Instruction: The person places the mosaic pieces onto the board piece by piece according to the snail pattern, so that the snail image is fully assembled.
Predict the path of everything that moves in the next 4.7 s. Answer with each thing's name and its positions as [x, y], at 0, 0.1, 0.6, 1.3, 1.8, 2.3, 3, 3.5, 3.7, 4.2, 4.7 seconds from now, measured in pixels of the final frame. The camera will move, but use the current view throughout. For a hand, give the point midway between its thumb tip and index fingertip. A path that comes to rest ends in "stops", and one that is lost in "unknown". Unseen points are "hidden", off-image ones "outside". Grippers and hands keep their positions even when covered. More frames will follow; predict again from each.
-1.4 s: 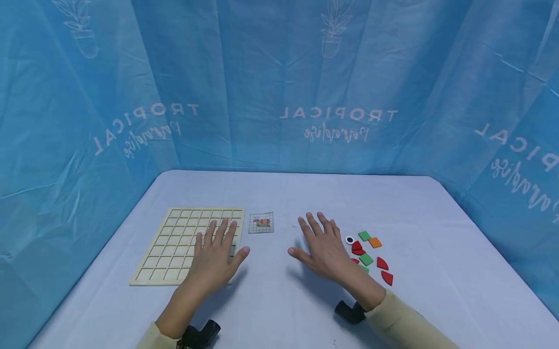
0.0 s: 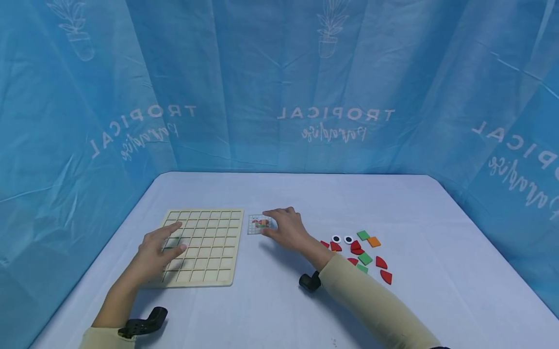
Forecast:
wooden grid board: [190, 245] [190, 245] [190, 245] [190, 245] [192, 247] [216, 251] [251, 251] [271, 250] [278, 250] [288, 249] [289, 249]
snail pattern card: [260, 224] [260, 224] [260, 224] [261, 224] [262, 224] [280, 227] [309, 225] [327, 225] [334, 225] [343, 224] [344, 223]
left hand: [180, 233] [176, 233] [159, 236] [155, 241] [154, 244] [173, 250] [208, 250] [227, 249] [234, 248] [245, 247] [245, 247]
right hand: [256, 221] [256, 220] [255, 219] [254, 222] [260, 226] [279, 229] [308, 227] [325, 228] [332, 228] [341, 226] [348, 224]

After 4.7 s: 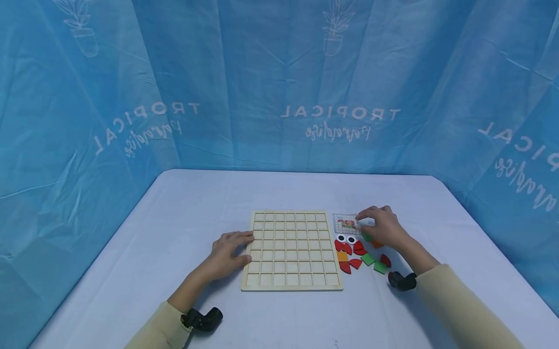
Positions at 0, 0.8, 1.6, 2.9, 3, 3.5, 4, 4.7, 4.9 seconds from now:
red quarter-circle piece: [385, 260] [385, 260] [384, 258] [372, 246] [366, 244] [330, 235] [315, 231] stops
right hand: [350, 224] [376, 252] [377, 261] [365, 248] [359, 245] [323, 236] [308, 231] stops

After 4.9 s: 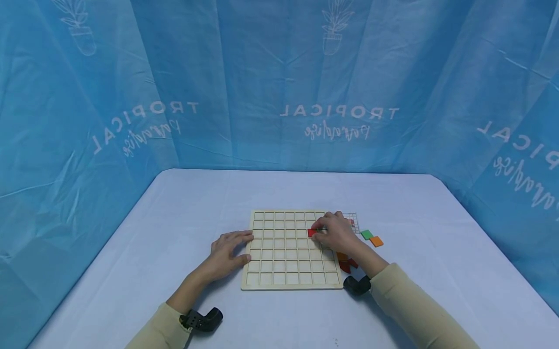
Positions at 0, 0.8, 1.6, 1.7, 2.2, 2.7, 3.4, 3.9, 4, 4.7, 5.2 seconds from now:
red quarter-circle piece: [358, 249] [358, 249] [358, 249] [358, 249] [356, 246] [354, 244] [359, 245] [350, 247] [349, 247] [318, 240] [314, 241]
right hand: [306, 232] [343, 232] [357, 247] [355, 248] [346, 245] [349, 244] [347, 245] [340, 247] [340, 246] [308, 240] [304, 240]

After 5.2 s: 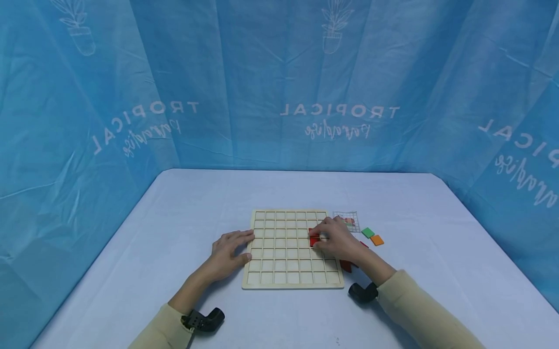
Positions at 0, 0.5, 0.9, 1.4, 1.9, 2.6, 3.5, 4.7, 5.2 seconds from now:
orange square piece: [377, 239] [377, 239] [377, 239] [377, 239] [377, 239] [377, 241] [317, 233] [302, 233] [302, 232]
right hand: [304, 240] [307, 242] [323, 234] [367, 238] [371, 238] [371, 241] [313, 234] [298, 232] [318, 233]

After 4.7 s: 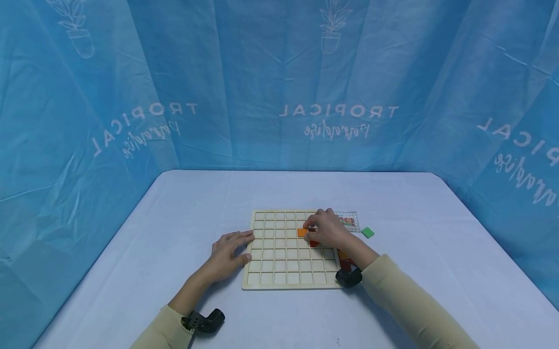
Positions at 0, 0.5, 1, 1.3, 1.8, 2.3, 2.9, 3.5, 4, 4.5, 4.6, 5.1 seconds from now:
orange square piece: [342, 256] [342, 256] [342, 256] [342, 256] [343, 253] [344, 255] [330, 243] [303, 236] [303, 241] stops
right hand: [298, 232] [318, 233] [336, 251] [337, 253] [337, 253] [337, 254] [324, 244] [299, 236] [298, 241] [299, 241] [301, 238] [339, 238]

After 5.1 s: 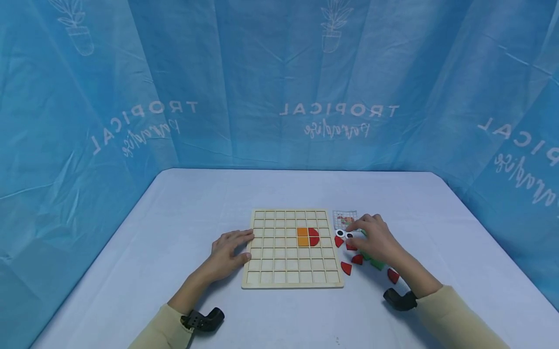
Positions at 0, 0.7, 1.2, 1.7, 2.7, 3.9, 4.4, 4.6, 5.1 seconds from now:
red quarter-circle piece: [357, 260] [358, 259] [357, 257] [327, 236] [290, 229] stops
right hand: [339, 237] [351, 261] [351, 257] [321, 237] [285, 229] [309, 232] [336, 258] [339, 266] [341, 269]

